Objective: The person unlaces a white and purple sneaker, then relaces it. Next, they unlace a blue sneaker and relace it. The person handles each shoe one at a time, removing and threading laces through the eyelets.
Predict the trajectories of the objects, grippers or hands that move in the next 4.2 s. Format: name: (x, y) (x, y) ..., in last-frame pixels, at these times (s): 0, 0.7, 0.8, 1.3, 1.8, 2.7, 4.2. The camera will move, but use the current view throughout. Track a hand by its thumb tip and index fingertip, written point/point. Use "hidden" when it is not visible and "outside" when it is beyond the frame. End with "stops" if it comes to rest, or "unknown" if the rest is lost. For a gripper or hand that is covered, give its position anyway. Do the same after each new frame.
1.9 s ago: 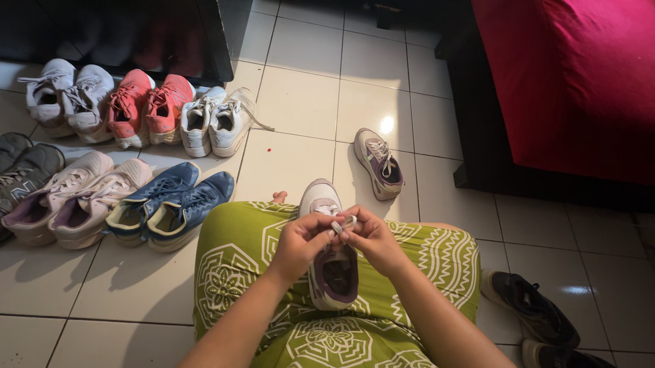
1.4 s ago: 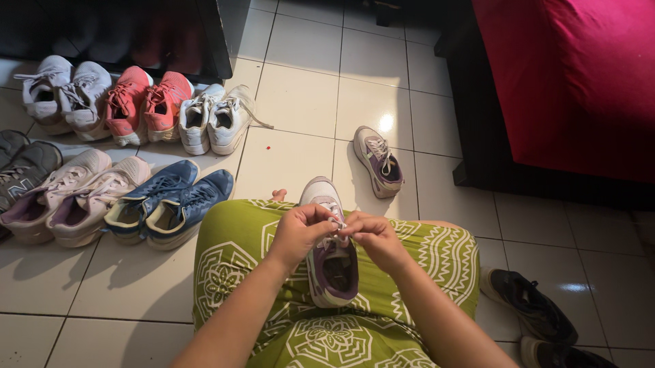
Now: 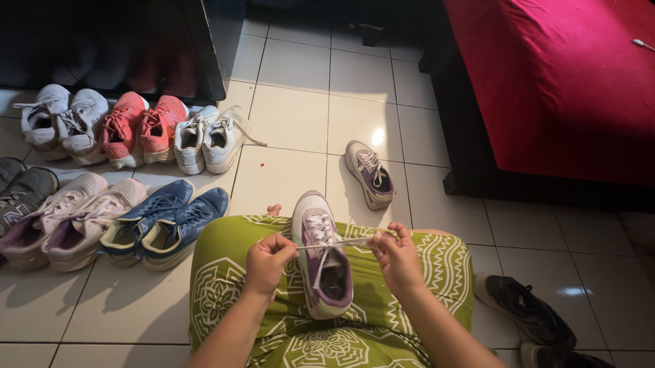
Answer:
white and purple sneaker: (322, 255) (329, 224) (331, 216) (339, 179) (342, 168) (331, 192) (440, 148)
white and purple sneaker: (368, 175) (368, 175) (368, 175) (368, 175) (368, 175) (366, 165) (464, 121)
left hand: (295, 248)/(296, 252) (312, 261)/(299, 225) (309, 253)/(300, 216) (311, 221)/(305, 185) (320, 211)/(313, 178) (323, 205)/(311, 193) (257, 243)/(260, 231)
right hand: (378, 237)/(388, 226) (345, 274)/(347, 237) (348, 268)/(350, 230) (346, 243)/(357, 196) (358, 222)/(361, 185) (356, 196)/(372, 182) (421, 210)/(420, 211)

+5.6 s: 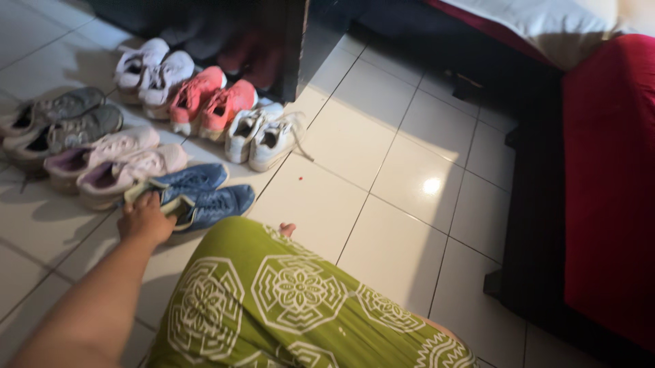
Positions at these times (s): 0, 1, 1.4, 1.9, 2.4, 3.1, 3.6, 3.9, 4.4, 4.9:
blue sneaker: (208, 210) (219, 185) (278, 168) (390, 226) (417, 220) (405, 213) (398, 234) (393, 245) (379, 240) (384, 231)
blue sneaker: (179, 185) (185, 168) (243, 133) (352, 184) (362, 208) (351, 224) stops
left hand: (176, 219)/(156, 193) (188, 203)/(176, 185) (233, 173)/(228, 156) (333, 219)/(328, 209) (352, 249)/(352, 210) (350, 233)/(356, 215) (363, 251)/(368, 229) (364, 257)/(370, 239) (358, 251)/(368, 230) (361, 244)/(370, 225)
right hand: (467, 319)/(469, 320) (468, 333)/(470, 331) (471, 321)/(470, 329) (441, 300)/(447, 295) (401, 264)/(430, 235) (395, 261)/(416, 236) (396, 266)/(404, 254) (390, 263)/(395, 261) (398, 277)/(383, 262) (382, 262)/(393, 251)

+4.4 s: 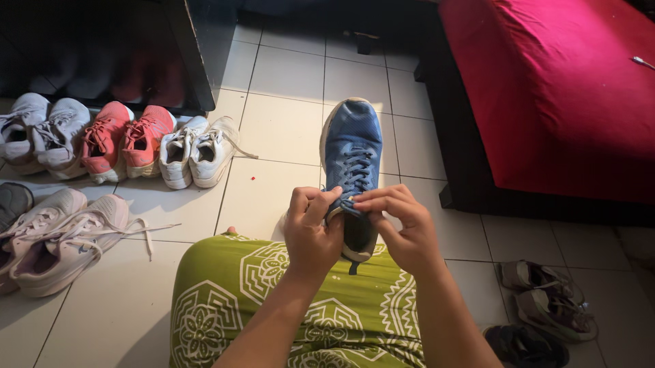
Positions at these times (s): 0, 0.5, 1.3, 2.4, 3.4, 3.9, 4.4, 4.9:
blue sneaker: (352, 177) (352, 176) (355, 171) (403, 145) (369, 128) (363, 143) (356, 150) (360, 151)
left hand: (336, 211)/(338, 190) (336, 206)/(338, 186) (339, 199)/(341, 184) (285, 214)/(273, 208) (332, 183)/(321, 177) (334, 179)/(324, 174) (327, 185)/(317, 182) (334, 192)/(326, 187)
right hand: (375, 218)/(359, 211) (358, 213)/(364, 201) (405, 178)/(402, 176) (403, 191)/(433, 149) (398, 184)/(417, 152) (368, 189)/(366, 167) (387, 187)/(382, 173) (346, 201)/(350, 187)

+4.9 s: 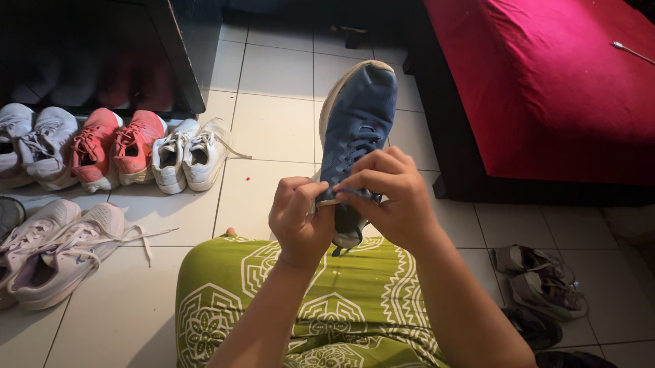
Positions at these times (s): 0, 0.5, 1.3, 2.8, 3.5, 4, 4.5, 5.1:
blue sneaker: (356, 148) (334, 150) (331, 145) (421, 144) (406, 147) (397, 140) (357, 156) (346, 154)
left hand: (332, 190)/(323, 186) (314, 186)/(305, 184) (310, 195)/(323, 185) (274, 187)/(262, 174) (308, 210)/(298, 212) (308, 194)/(296, 171) (344, 197)/(336, 192) (338, 209)/(334, 206)
right hand: (344, 199)/(347, 185) (420, 145)/(428, 137) (364, 199)/(384, 188) (429, 172)/(440, 185) (424, 177)/(443, 194) (415, 175)/(434, 194) (393, 199)/(413, 190) (365, 178)/(367, 175)

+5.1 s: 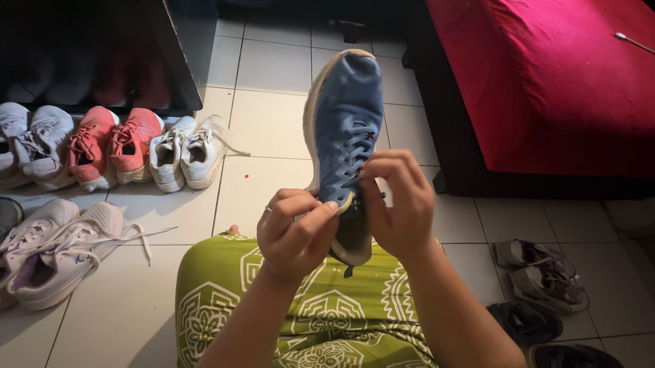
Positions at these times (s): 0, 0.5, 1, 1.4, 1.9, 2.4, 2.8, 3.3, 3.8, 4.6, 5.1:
blue sneaker: (346, 151) (347, 147) (357, 159) (358, 156) (360, 166) (370, 171) (264, 144) (311, 152) (352, 134) (356, 133) (359, 133)
left hand: (338, 208)/(334, 205) (327, 202)/(327, 200) (331, 203)/(328, 201) (333, 209)/(336, 206) (331, 210)/(332, 209) (329, 211)/(331, 207) (240, 192)/(235, 195) (276, 197)/(269, 199) (316, 197)/(328, 175) (369, 167)/(367, 165) (369, 188)/(368, 179)
right hand: (365, 176)/(368, 173) (366, 181)/(367, 161) (414, 144)/(409, 143) (354, 201)/(360, 177) (422, 138)/(430, 145) (472, 104)/(498, 101) (556, 103)/(544, 107) (336, 198)/(339, 171) (386, 173)/(396, 176) (386, 176)/(394, 174) (388, 168)/(398, 154)

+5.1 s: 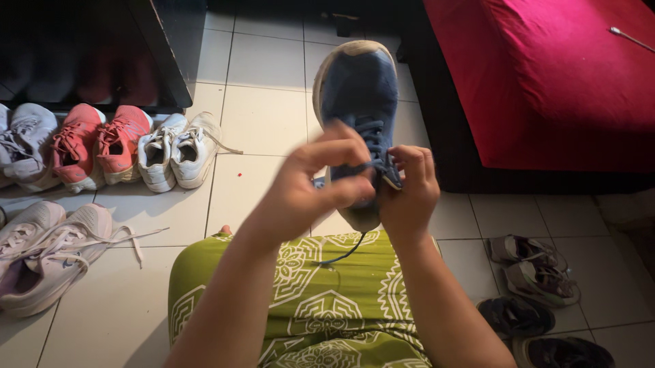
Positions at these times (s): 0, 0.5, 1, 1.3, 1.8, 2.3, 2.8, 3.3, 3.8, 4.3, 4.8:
blue sneaker: (358, 133) (365, 147) (362, 148) (359, 155) (357, 160) (364, 165) (358, 167) (329, 168) (344, 158) (360, 154) (388, 149)
left hand: (368, 190)/(367, 181) (338, 179)/(339, 168) (319, 180)/(315, 189) (320, 186)/(317, 197) (318, 191)/(315, 201) (319, 195)/(316, 203) (314, 195)/(313, 201) (300, 192)/(297, 201) (303, 197)/(308, 198) (340, 198)/(346, 191) (125, 201)/(157, 203)
right hand: (388, 168)/(397, 154) (388, 178)/(393, 164) (364, 183)/(382, 156) (357, 186)/(371, 175) (373, 190)/(381, 187) (387, 191)/(392, 194) (487, 157)/(428, 166) (501, 171)/(481, 161) (355, 213)/(374, 177) (403, 183)/(411, 186) (425, 173)/(431, 180)

